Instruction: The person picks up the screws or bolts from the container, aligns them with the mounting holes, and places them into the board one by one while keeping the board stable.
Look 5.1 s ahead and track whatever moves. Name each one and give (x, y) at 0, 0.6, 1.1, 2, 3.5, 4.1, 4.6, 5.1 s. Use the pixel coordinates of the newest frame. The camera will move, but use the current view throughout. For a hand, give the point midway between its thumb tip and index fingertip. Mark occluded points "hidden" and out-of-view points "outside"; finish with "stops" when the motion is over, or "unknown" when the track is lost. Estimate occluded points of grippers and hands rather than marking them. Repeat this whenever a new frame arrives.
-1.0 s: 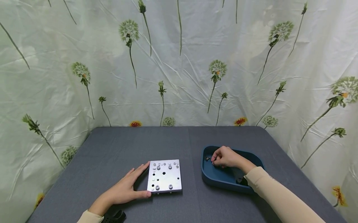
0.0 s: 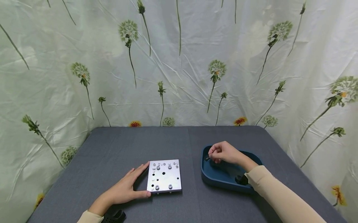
small silver screw: (210, 157) (208, 151) (204, 152) (186, 158) (178, 175) stops
right hand: (209, 158) (207, 151) (202, 151) (185, 157) (177, 176) stops

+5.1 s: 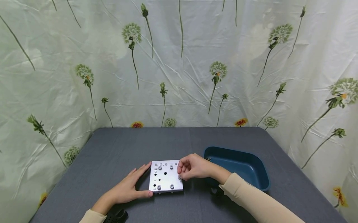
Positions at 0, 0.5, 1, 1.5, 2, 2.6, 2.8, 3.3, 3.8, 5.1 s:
right hand: (178, 177) (178, 176) (181, 172) (190, 160) (200, 154) (206, 154) (207, 155) (206, 158) (207, 161) (208, 163)

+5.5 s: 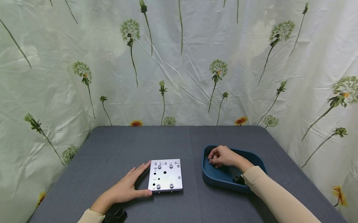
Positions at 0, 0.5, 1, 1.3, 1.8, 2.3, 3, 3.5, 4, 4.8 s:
silver bolt: (210, 161) (210, 162) (208, 160) (208, 157) (205, 151) (202, 148) (188, 150) (178, 155) (171, 161) (166, 168)
right hand: (209, 163) (208, 163) (207, 161) (207, 158) (205, 153) (200, 149) (185, 151) (176, 156) (167, 164) (163, 169)

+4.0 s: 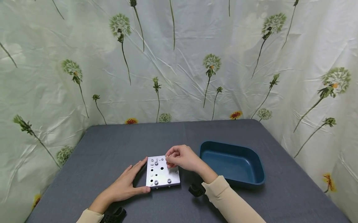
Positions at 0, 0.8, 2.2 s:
silver bolt: (167, 158) (162, 164) (161, 166)
right hand: (163, 160) (159, 166) (158, 170)

